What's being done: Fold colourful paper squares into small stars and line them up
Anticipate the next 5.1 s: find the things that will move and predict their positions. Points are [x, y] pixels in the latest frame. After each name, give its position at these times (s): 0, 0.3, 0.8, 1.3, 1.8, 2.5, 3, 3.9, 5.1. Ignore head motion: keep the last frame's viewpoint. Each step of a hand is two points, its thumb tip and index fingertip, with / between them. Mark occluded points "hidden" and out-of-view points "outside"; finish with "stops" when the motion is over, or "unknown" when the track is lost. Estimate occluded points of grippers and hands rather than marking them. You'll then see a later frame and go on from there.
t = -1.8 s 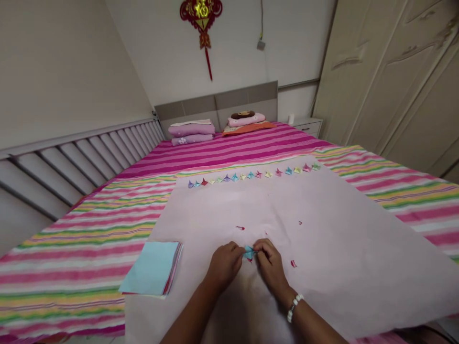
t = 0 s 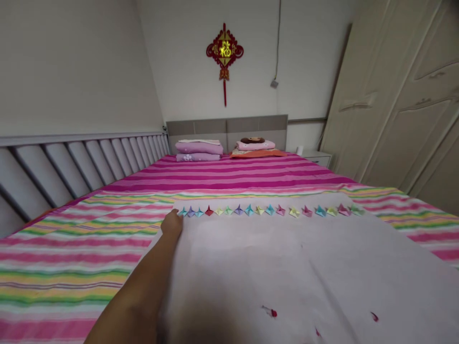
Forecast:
left hand: [182, 215]/[178, 212] [175, 226]/[173, 223] outside outside outside outside outside outside outside

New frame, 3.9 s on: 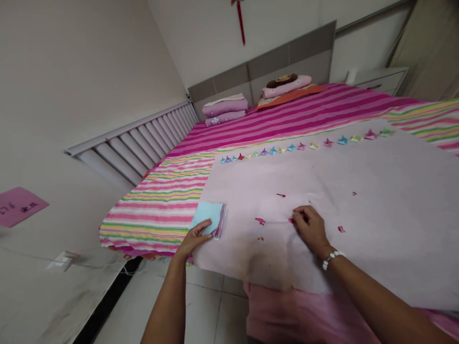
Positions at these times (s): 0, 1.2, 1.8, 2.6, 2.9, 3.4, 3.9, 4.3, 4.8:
left hand: [212, 234]/[212, 222] [217, 215]/[213, 211] [219, 223]/[213, 213] [222, 212]/[210, 208] [219, 211]/[208, 204] [210, 217]/[220, 202] stops

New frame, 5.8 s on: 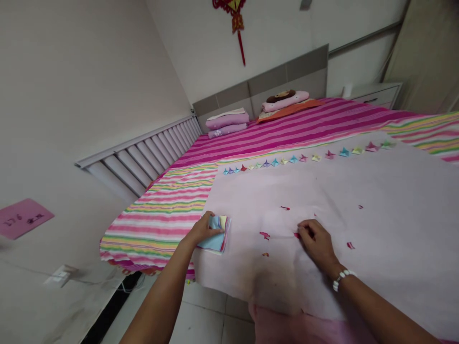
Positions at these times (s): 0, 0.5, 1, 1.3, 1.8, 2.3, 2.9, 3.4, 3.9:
light blue paper square: [212, 237] [211, 237] [210, 237] [202, 238] hidden hidden hidden hidden hidden
left hand: [221, 231]/[215, 218] [221, 227]/[215, 218] [214, 228]/[209, 211] [205, 223]/[198, 212] [200, 227]/[200, 225] [280, 290]/[294, 297] [295, 299]/[302, 290] [313, 310]/[305, 279] [301, 297]/[296, 300]
right hand: [300, 226]/[299, 229] [300, 226]/[298, 229] [300, 227]/[298, 229] [299, 227]/[299, 229] [297, 224]/[298, 228] [339, 254]/[313, 255] [387, 314]/[362, 294] [395, 332]/[376, 280] [369, 322]/[372, 327]

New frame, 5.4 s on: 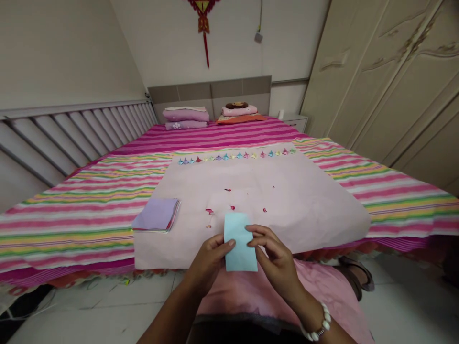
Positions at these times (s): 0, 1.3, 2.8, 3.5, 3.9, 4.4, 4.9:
light blue paper square: [240, 243] [244, 238] [229, 234] [230, 236] [231, 231] [233, 231] [235, 233]
left hand: [237, 238]/[244, 236] [230, 234]/[233, 240] [233, 234]/[238, 233] [229, 232]/[238, 230] [233, 235]/[242, 235] [239, 241]/[243, 241] [238, 241]/[241, 246]
right hand: [256, 244]/[251, 246] [251, 251]/[246, 246] [257, 251]/[241, 247] [248, 258]/[235, 254] [248, 243]/[245, 248] [244, 243]/[245, 250] [241, 247]/[245, 244]

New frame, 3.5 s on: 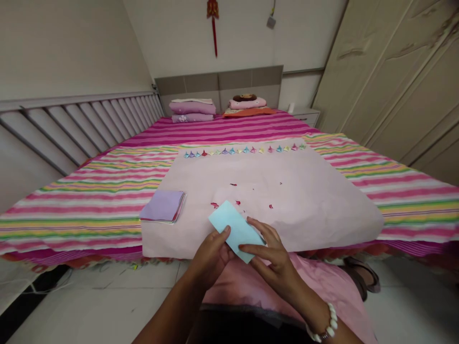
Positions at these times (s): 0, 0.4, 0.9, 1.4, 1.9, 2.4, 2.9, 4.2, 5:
light blue paper square: [236, 230] [237, 225] [239, 226] [241, 228] [248, 239] [251, 242] [253, 248] [251, 249] [259, 256]
left hand: [234, 227]/[243, 225] [239, 230]/[248, 231] [244, 236]/[249, 236] [244, 236]/[246, 241] [249, 243]/[238, 243] [247, 244]/[239, 233] [250, 245]/[243, 234] [244, 246]/[245, 237] [250, 245]/[244, 255]
right hand: [253, 253]/[240, 249] [254, 238]/[251, 244] [250, 238]/[251, 245] [246, 242]/[251, 239] [254, 234]/[257, 242] [256, 233]/[252, 229] [257, 235]/[260, 234] [260, 242]/[256, 235] [249, 240]/[251, 243]

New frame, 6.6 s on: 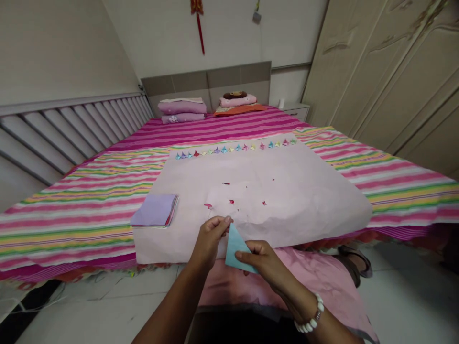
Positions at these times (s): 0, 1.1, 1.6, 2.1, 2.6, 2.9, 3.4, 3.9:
light blue paper square: [237, 250] [249, 252] [250, 246] [245, 252] [246, 254] [246, 253] [243, 257] [253, 257]
left hand: [231, 218]/[233, 224] [239, 245]/[237, 256] [244, 243]/[243, 250] [249, 245]/[252, 241] [245, 250]/[246, 236] [242, 248]/[244, 236] [246, 242]/[240, 234] [242, 242]/[239, 253]
right hand: [235, 252]/[240, 261] [252, 236]/[249, 242] [243, 246]/[242, 238] [245, 246]/[237, 240] [252, 245]/[246, 240] [255, 244]/[248, 235] [241, 248]/[250, 253] [248, 237]/[253, 242]

